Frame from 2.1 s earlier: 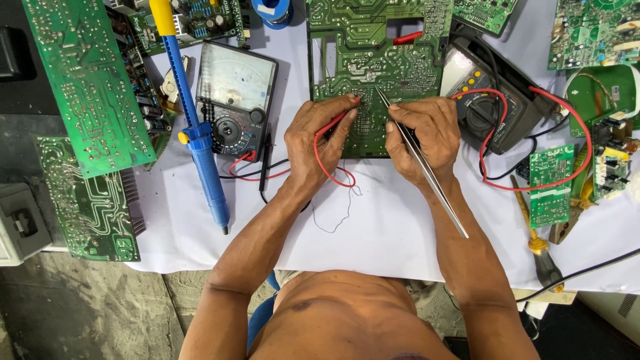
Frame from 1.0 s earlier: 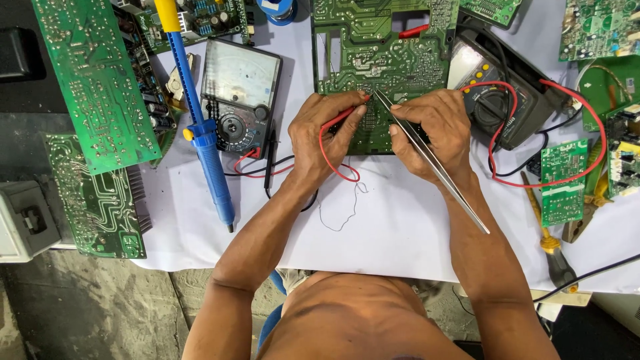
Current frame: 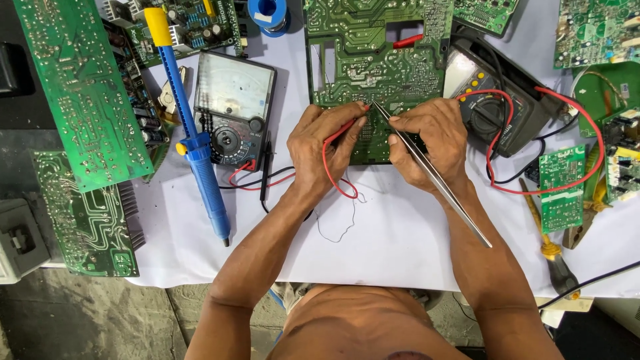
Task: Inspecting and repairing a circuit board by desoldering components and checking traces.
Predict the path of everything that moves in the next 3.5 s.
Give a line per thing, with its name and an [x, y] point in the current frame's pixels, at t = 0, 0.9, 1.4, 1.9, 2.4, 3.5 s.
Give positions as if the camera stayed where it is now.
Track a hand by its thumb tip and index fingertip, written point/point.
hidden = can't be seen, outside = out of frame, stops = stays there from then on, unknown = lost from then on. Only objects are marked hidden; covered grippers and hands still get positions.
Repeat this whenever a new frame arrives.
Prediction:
long metal tweezers: [432, 174] [429, 170] [426, 169] [425, 170] [429, 163] [473, 172]
red multimeter test probe: [346, 126] [338, 121] [338, 120] [337, 119] [339, 124] [382, 118]
left hand: [365, 116]/[367, 111] [358, 110]/[358, 102] [358, 110]/[358, 105] [357, 110]/[357, 102] [358, 115]/[359, 107] [403, 112]/[404, 103]
right hand: [390, 129]/[392, 126] [390, 127]/[391, 119] [391, 125]/[388, 116] [391, 126]/[391, 116] [400, 118]/[406, 107] [431, 112]/[433, 104]

